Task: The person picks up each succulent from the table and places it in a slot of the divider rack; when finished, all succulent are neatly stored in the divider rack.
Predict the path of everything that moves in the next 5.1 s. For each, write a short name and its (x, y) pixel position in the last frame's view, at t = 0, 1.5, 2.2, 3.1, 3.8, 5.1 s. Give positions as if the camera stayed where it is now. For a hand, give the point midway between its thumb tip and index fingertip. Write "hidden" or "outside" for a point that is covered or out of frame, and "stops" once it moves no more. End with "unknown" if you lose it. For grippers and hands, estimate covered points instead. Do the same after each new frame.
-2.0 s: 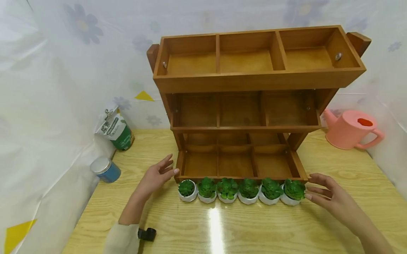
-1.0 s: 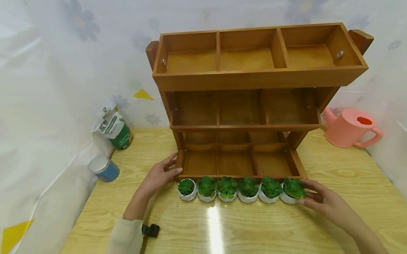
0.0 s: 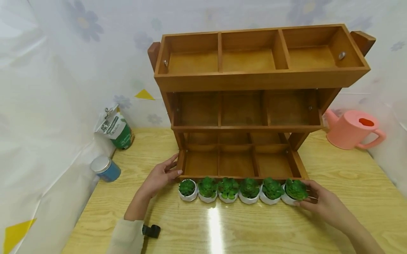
succulent in white pot: (294, 193) (296, 171) (287, 159) (273, 160) stops
right hand: (298, 194) (302, 171) (293, 160) (279, 159) (278, 159) (292, 172)

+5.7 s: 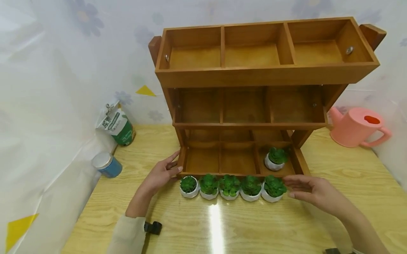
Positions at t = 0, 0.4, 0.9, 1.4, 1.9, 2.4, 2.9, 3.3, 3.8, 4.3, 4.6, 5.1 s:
succulent in white pot: (273, 189) (273, 189) (274, 191) (273, 192) (278, 188) (288, 179) (291, 173) (292, 170) (286, 166) (266, 154) (256, 150) (245, 153)
right hand: (288, 187) (282, 190) (277, 190) (274, 192) (279, 187) (291, 179) (294, 173) (296, 171) (290, 167) (268, 153) (260, 149) (247, 153)

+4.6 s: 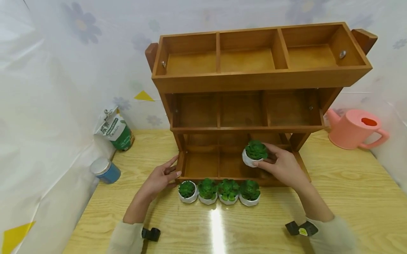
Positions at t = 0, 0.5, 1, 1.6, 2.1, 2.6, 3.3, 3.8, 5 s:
succulent in white pot: (254, 154) (243, 157) (237, 161) (235, 163) (234, 164) (235, 163) stops
right hand: (258, 153) (246, 157) (240, 160) (238, 162) (238, 163) (239, 162) (242, 160) (242, 160) (256, 164)

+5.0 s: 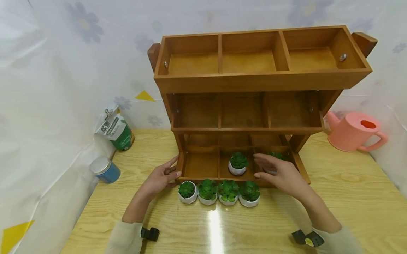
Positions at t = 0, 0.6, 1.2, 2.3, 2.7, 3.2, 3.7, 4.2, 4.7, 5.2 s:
succulent in white pot: (249, 194) (249, 194) (249, 194) (249, 195) (249, 197) (250, 198) (252, 196) (255, 194) (259, 190) (261, 187)
right hand: (256, 165) (268, 177) (268, 190) (254, 194) (251, 196) (251, 198) (252, 196) (255, 195) (261, 190) (266, 186)

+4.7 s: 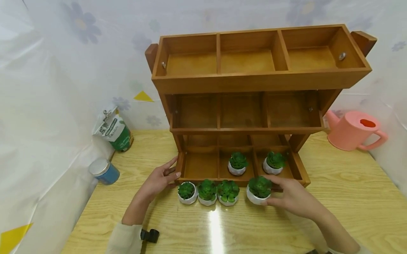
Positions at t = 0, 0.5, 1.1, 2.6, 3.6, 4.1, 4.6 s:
succulent in white pot: (259, 190) (261, 188) (263, 185) (232, 167) (212, 158) (202, 159) (199, 162)
right hand: (261, 190) (266, 187) (268, 183) (234, 167) (213, 158) (204, 160) (200, 161)

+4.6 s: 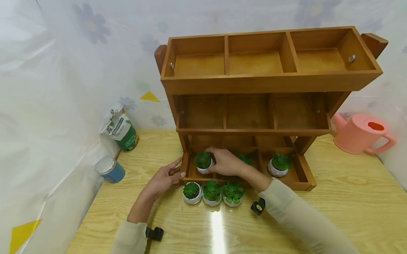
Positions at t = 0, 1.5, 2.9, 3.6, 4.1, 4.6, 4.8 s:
right hand: (205, 162) (203, 160) (246, 171) (248, 191) (243, 192) (239, 195) (237, 196)

